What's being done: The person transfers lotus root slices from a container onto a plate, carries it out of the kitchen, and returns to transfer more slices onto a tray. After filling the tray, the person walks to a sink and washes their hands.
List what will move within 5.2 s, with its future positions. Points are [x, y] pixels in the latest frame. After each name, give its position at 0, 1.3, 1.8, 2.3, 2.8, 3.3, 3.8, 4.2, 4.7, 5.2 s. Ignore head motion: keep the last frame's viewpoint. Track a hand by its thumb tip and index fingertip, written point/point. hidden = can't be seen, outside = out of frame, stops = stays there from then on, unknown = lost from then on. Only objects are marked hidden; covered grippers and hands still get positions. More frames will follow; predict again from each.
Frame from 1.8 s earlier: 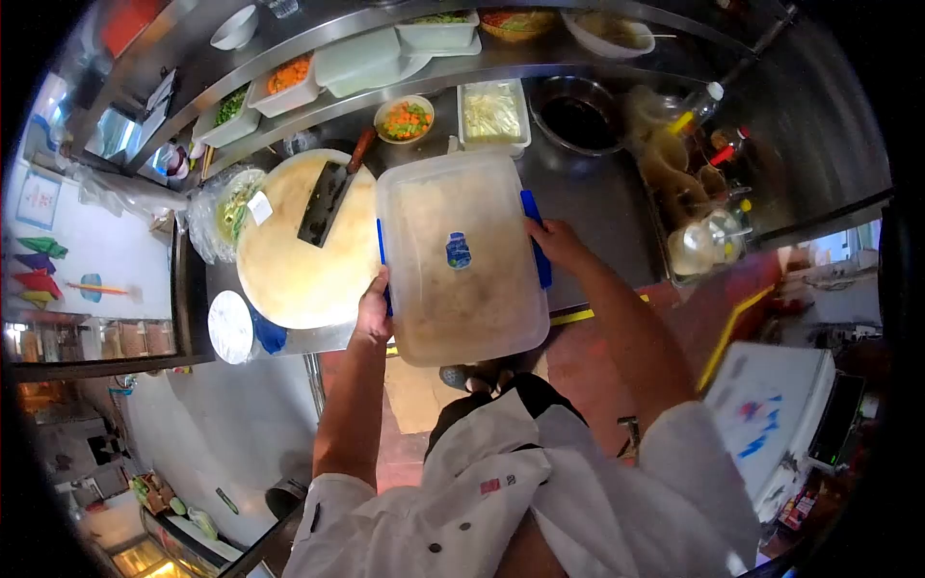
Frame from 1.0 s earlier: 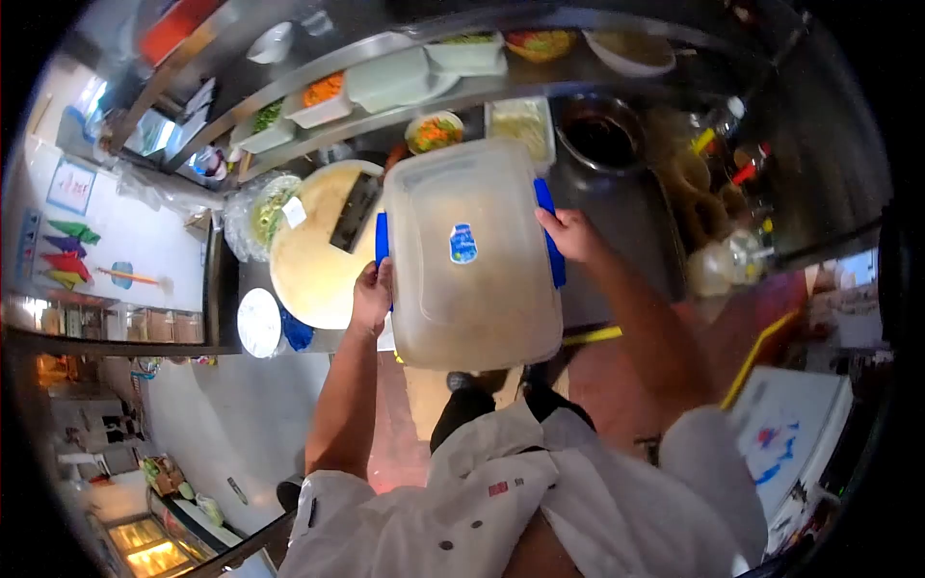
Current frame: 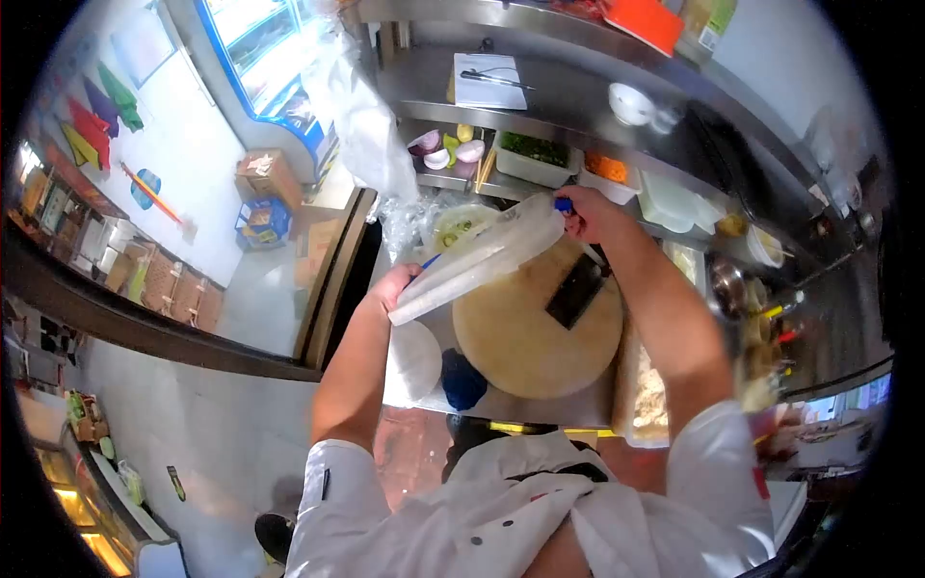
clear plastic lid with blue clips: [480, 257] [601, 316] [567, 330] [645, 322] stops
white round plate: [409, 361] [409, 361] [409, 361] [398, 353] [489, 355] [612, 361] [610, 368] [653, 369] [662, 366] [624, 355]
handful of lotus root slices: hidden hidden hidden hidden hidden hidden [675, 401] [702, 377] [679, 374] [641, 362]
left hand: [423, 269]/[432, 275] [561, 361]/[566, 345] [460, 404]/[460, 401] [386, 380]/[386, 374] [479, 397]/[468, 383] [602, 385]/[593, 368] [591, 378]/[588, 367] [640, 376]/[634, 361] [650, 376]/[646, 361] [611, 372]/[603, 352]
right hand: [553, 191]/[563, 203] [578, 277]/[591, 284] [543, 337]/[544, 333] [677, 390]/[682, 387] [683, 406]/[687, 396] [669, 394]/[687, 404] [669, 409]/[681, 399] [698, 379]/[709, 373] [719, 383]/[718, 378] [669, 392]/[676, 401]

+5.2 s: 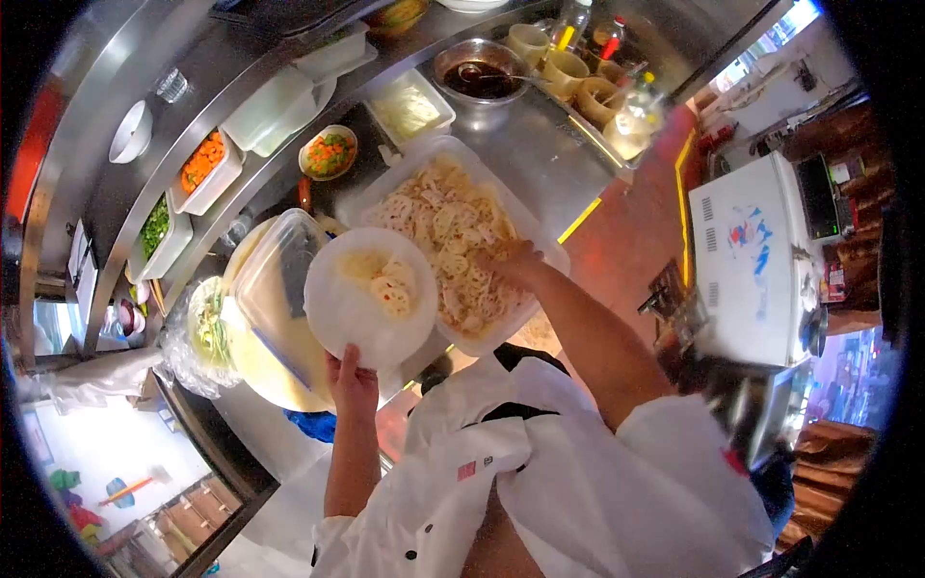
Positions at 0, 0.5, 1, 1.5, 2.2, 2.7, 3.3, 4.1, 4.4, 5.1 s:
white round plate: [370, 298] [375, 305] [385, 300] [402, 291] [411, 286] [423, 290] [367, 314] [368, 302] [396, 289] [383, 293]
handful of lotus root slices: [390, 289] [403, 293] [415, 292] [430, 282] hidden hidden hidden hidden hidden hidden
handful of lotus root slices: hidden hidden [502, 271] [479, 256] [426, 255] hidden hidden hidden hidden hidden
handful of lotus root slices: hidden hidden hidden hidden hidden hidden hidden [480, 267] [422, 278] hidden
left hand: [353, 347]/[338, 328] [357, 353]/[344, 333] [364, 343]/[353, 323] [376, 330]/[367, 312] [394, 326]/[383, 305] [398, 331]/[386, 310] [356, 360]/[346, 340] [354, 345]/[342, 328] [380, 330]/[371, 313] [385, 334]/[374, 317]
right hand: [476, 263]/[513, 245] [483, 265]/[523, 248] [509, 270]/[531, 239] [472, 242]/[485, 218] [400, 276]/[422, 219] [415, 299]/[418, 236] [475, 299]/[490, 257] [478, 270]/[484, 253] [417, 296]/[422, 257] [385, 318]/[391, 259]

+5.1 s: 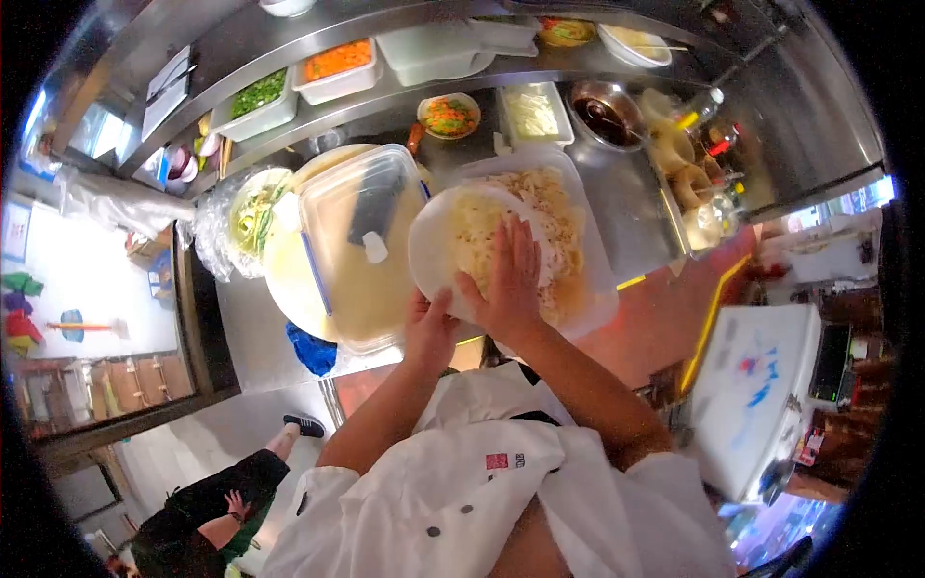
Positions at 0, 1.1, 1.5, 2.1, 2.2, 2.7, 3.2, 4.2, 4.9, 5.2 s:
white round plate: [474, 253] [418, 264] [459, 258] [470, 261] [472, 261] [471, 258] [467, 251] [368, 267] [329, 370] [308, 414]
handful of lotus root slices: hidden [566, 282] [506, 230] [498, 215] [505, 213] hidden hidden hidden hidden hidden
left hand: [446, 294]/[441, 275] [387, 307]/[383, 286] [418, 294]/[416, 277] [429, 293]/[430, 275] [431, 294]/[431, 273] [432, 295]/[431, 275] [433, 290]/[429, 269] [333, 313]/[332, 289] [320, 427]/[320, 398] [304, 474]/[303, 450]
right hand: [465, 276]/[503, 226] [570, 285]/[571, 275] [503, 240]/[507, 228] [495, 217]/[500, 199] [497, 219]/[505, 198] [482, 250]/[489, 217] [469, 266]/[490, 218] [534, 282]/[539, 267] [532, 291]/[541, 266] [471, 305]/[477, 283]

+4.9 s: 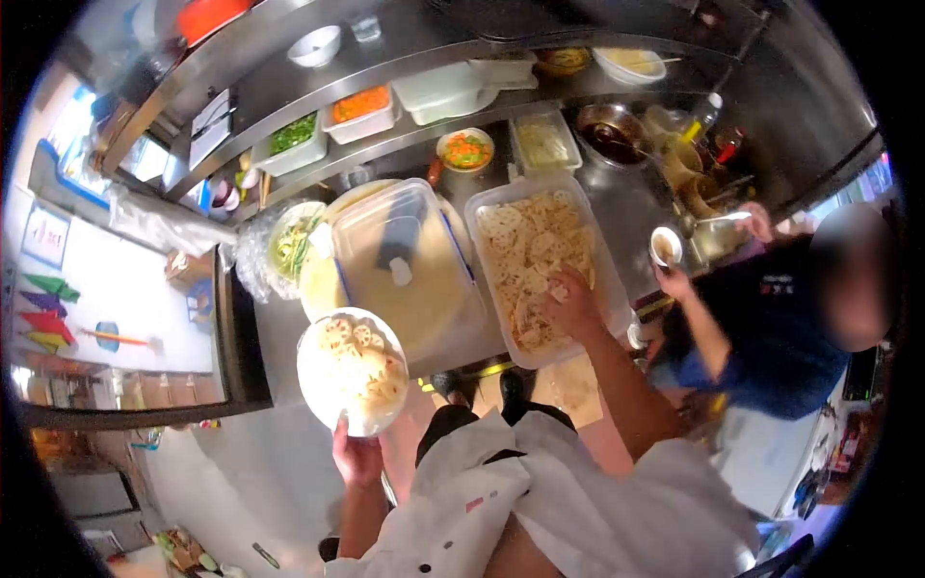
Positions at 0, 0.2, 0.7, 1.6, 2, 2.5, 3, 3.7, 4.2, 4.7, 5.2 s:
white round plate: [353, 371] [315, 421] [223, 538] [146, 498] [117, 454] [69, 328] [102, 168] [178, 64] [197, 48] [204, 33] hidden
left hand: [341, 421]/[344, 398] [323, 467]/[325, 448] [262, 549]/[259, 538] [178, 525]/[179, 515] [147, 481]/[149, 474] [91, 341]/[94, 329] [115, 181]/[119, 174] [183, 75]/[186, 72] [202, 61]/[206, 58] [208, 72]/[205, 75] [200, 224]/[210, 222]
right hand: [542, 304]/[550, 281] [484, 316]/[490, 298] [300, 451]/[301, 440] [299, 431]/[305, 428] [173, 407]/[178, 405] [253, 408]/[260, 411] [239, 305]/[240, 312] [232, 223]/[234, 227] [190, 228]/[189, 229] [169, 283]/[169, 284] [163, 352]/[165, 352]

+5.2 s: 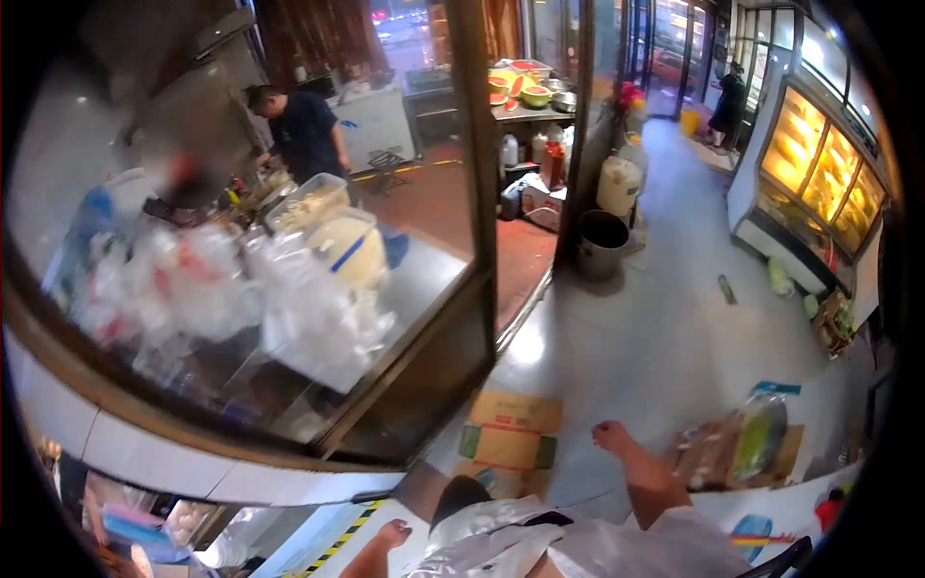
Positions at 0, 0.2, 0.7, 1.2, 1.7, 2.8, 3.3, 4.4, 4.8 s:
clear plastic lid with blue clips: [351, 241] [351, 241] [351, 241] [351, 241] [351, 241] [234, 119] [198, 145] [186, 161] hidden
dark rectangular metal tray: hidden hidden hidden hidden [180, 237] [180, 237] [180, 237] [192, 206] [259, 167]
left hand: [413, 530]/[406, 525] [428, 476]/[421, 475] [578, 235]/[580, 235] [483, 219]/[478, 220] [366, 227]/[371, 232] [256, 117]/[255, 121] [214, 145]/[219, 153] [203, 175]/[211, 179] [285, 130]/[288, 136]
right hand: [593, 428]/[594, 432] [630, 419]/[632, 424] [664, 320]/[663, 323] [560, 162]/[559, 165] [528, 179]/[522, 169] [407, 179]/[406, 179] [417, 165]/[422, 164] [417, 160]/[421, 161] [407, 166]/[410, 165]

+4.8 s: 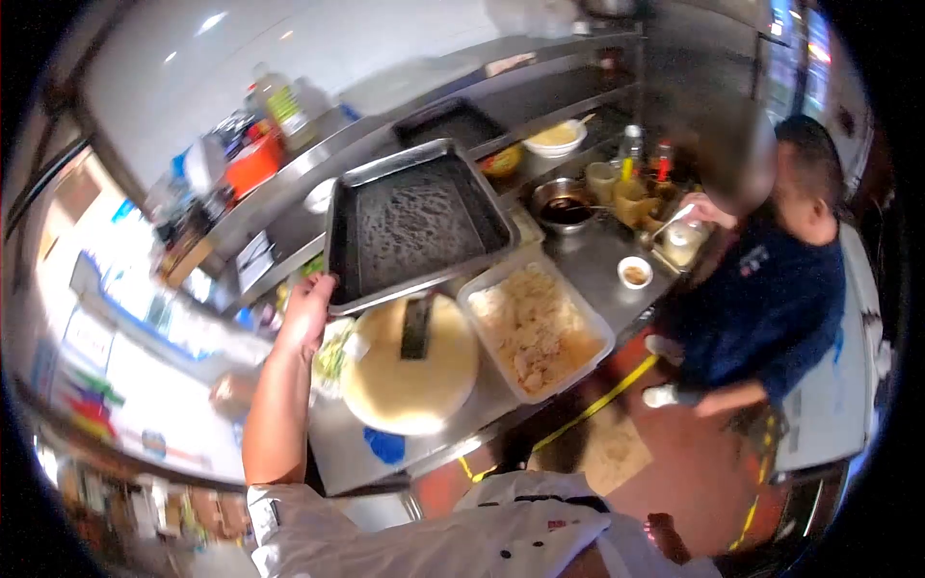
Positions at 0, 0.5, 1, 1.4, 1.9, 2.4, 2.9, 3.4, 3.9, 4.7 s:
dark rectangular metal tray: [415, 225] [305, 432] [300, 390] [302, 394] [368, 402] [433, 371] [435, 347] stops
left hand: [331, 273]/[338, 283] [249, 451]/[249, 451] [267, 405]/[259, 402] [272, 424]/[267, 426] [342, 456]/[343, 460] [410, 398]/[406, 412] [496, 374]/[494, 365] [558, 328]/[530, 301] [565, 320]/[552, 299] [565, 311]/[547, 294]
right hand: [653, 506]/[651, 512] [645, 509]/[644, 511] [650, 523]/[648, 527] [651, 526]/[650, 531] [639, 499]/[638, 501] [584, 411]/[583, 410] [559, 322]/[560, 326] [577, 309]/[574, 322] [582, 316]/[570, 324] [575, 304]/[562, 310]

